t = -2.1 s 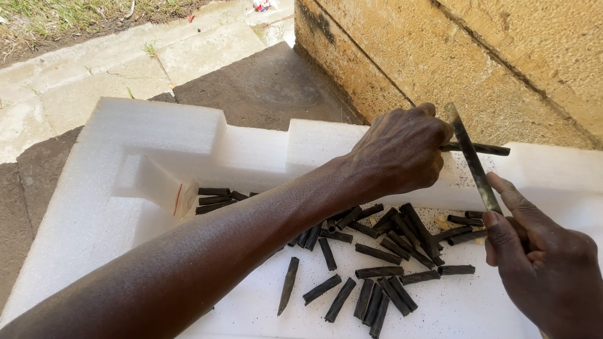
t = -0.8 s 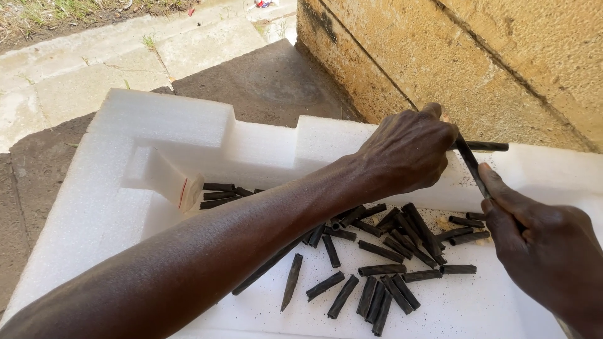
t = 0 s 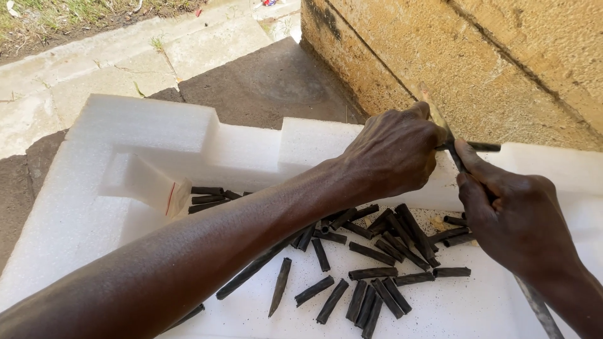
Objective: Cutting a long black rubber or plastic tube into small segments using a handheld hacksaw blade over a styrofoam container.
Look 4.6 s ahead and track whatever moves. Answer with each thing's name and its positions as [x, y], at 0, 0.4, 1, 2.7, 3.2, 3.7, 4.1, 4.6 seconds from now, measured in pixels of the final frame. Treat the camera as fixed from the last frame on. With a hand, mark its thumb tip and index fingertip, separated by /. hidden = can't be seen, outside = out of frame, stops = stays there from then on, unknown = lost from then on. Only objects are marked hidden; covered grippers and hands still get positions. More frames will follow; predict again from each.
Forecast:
hacksaw blade: [464, 171] [474, 181] [473, 162] [497, 190] [470, 167] [472, 174] [480, 190] [481, 191]
long black tube: [283, 246] [281, 246] [290, 226] [292, 240] [288, 244] stops
left hand: [418, 147]/[430, 157] [419, 149]/[422, 159] [432, 143]/[439, 152] [427, 147]/[429, 160] [422, 151]/[431, 158] [429, 150]/[439, 154] [427, 149]/[439, 152] [429, 148]/[440, 146]
right hand: [469, 181]/[459, 140] [481, 195]/[475, 152] [471, 169]/[464, 129] [497, 203]/[496, 154] [464, 175]/[465, 123] [472, 186]/[473, 134] [477, 203]/[476, 153] [480, 203]/[473, 149]

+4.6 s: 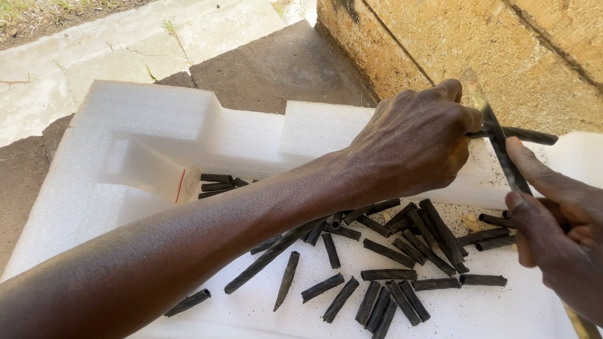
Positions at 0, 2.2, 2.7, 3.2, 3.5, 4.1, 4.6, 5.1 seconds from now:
hacksaw blade: [518, 184] [506, 174] [504, 178] [503, 178] [522, 188] [521, 194] [524, 191] [504, 172]
long black tube: [300, 233] [304, 224] [309, 225] [305, 235] [304, 235] [303, 233] [298, 235] [296, 237]
left hand: [463, 133]/[474, 133] [463, 135]/[462, 151] [462, 135]/[456, 152] [469, 136]/[453, 148] [462, 139]/[474, 133] [460, 136]/[461, 147] [459, 137]/[481, 131] [464, 137]/[451, 155]
right hand: [517, 197]/[511, 137] [513, 188]/[505, 130] [517, 194]/[508, 135] [510, 193]/[497, 135] [524, 199]/[513, 142] [529, 209]/[509, 146] [527, 202]/[518, 145] [507, 188]/[495, 131]

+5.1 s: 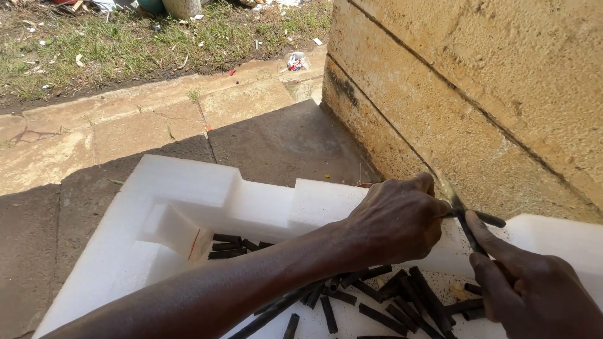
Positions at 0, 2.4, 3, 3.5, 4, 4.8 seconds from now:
hacksaw blade: [477, 247] [504, 273] [509, 279] [507, 282] [493, 266] [476, 237]
left hand: [437, 217]/[430, 230] [436, 219]/[434, 228] [444, 217]/[462, 206] [438, 219]/[447, 220] [433, 214]/[445, 217] [440, 214]/[433, 226]
right hand: [480, 261]/[466, 210] [505, 286]/[494, 234] [509, 291]/[494, 233] [507, 296]/[486, 240] [497, 279]/[477, 224] [480, 249]/[461, 201]

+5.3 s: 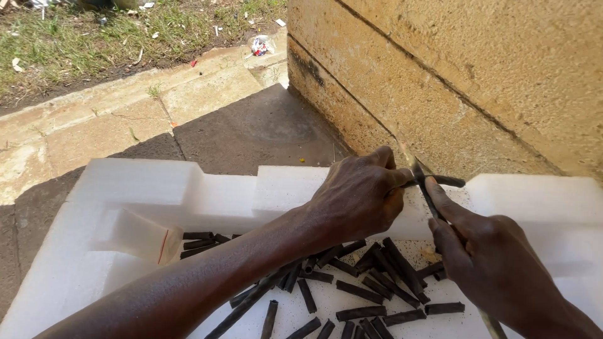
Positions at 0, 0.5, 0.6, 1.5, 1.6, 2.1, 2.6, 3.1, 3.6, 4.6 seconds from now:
hacksaw blade: [436, 214] [425, 195] [427, 197] [430, 200] [440, 207] [436, 204] [427, 198] [422, 195] [425, 194] [455, 217]
long black tube: [275, 276] [293, 259] [294, 264] [302, 262] [298, 265] [295, 267] [298, 264] [297, 264] [296, 265] [294, 269]
left hand: [401, 186]/[409, 186] [390, 184]/[389, 192] [395, 185]/[395, 192] [395, 187]/[396, 191] [395, 186]/[397, 189] [396, 190]/[394, 194] [398, 187]/[394, 194] [395, 185]/[392, 191] [397, 186]/[394, 189] [398, 189]/[402, 187]
right hand: [440, 227]/[425, 177] [424, 203]/[412, 167] [438, 223]/[420, 181] [432, 209]/[416, 165] [440, 217]/[409, 194] [441, 213]/[418, 170] [433, 209]/[415, 169] [430, 215]/[410, 175] [429, 210]/[417, 166] [458, 225]/[429, 188]

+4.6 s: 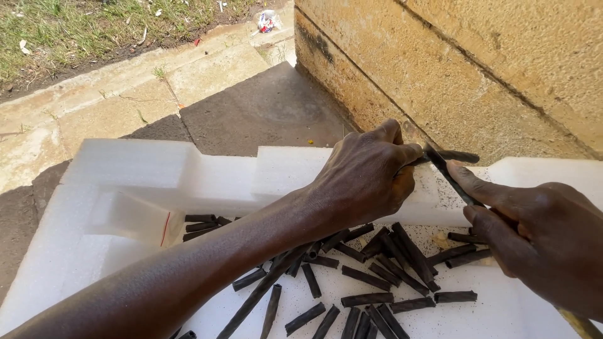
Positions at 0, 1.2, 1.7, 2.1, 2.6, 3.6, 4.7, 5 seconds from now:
hacksaw blade: [471, 202] [456, 190] [475, 172] [454, 174] [452, 182] [443, 181] [444, 181] [454, 189]
long black tube: [295, 254] [295, 254] [306, 242] [318, 222] [306, 250] [272, 261] [313, 232] [322, 213]
left hand: [407, 170]/[412, 168] [410, 172]/[422, 157] [386, 165]/[392, 175] [402, 158]/[408, 166] [400, 168]/[394, 168] [401, 171]/[400, 184] [420, 162]/[404, 177] [407, 167]/[402, 186]
right hand: [474, 209]/[442, 170] [457, 200]/[433, 154] [482, 172]/[456, 153] [457, 182]/[440, 152] [463, 192]/[435, 155] [454, 190]/[425, 161] [451, 191]/[426, 150] [467, 200]/[438, 158]

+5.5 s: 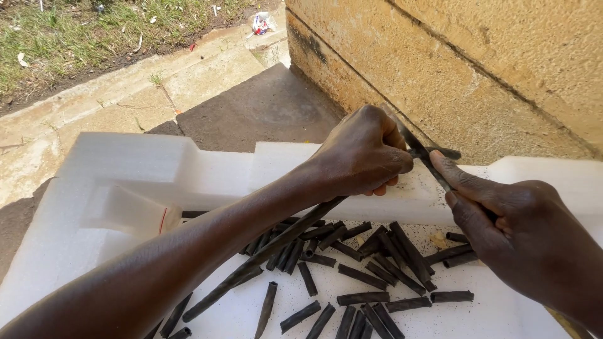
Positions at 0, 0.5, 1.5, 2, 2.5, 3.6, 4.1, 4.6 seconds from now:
hacksaw blade: [447, 187] [438, 182] [449, 190] [430, 173] [427, 179] [438, 187] [440, 187] [442, 193]
long black tube: [320, 211] [315, 235] [312, 218] [310, 223] [307, 228] [301, 235] [281, 245] [263, 261]
left hand: [401, 164]/[394, 180] [390, 169]/[380, 175] [398, 161]/[387, 185] [395, 162]/[390, 178] [391, 161]/[389, 172] [399, 168]/[395, 183] [404, 172]/[399, 186] [406, 173]/[404, 182]
right hand: [457, 202]/[431, 155] [454, 197]/[418, 154] [461, 201]/[430, 157] [441, 186]/[412, 147] [442, 193]/[411, 154] [447, 200]/[418, 160] [455, 203]/[420, 162] [478, 210]/[445, 168]

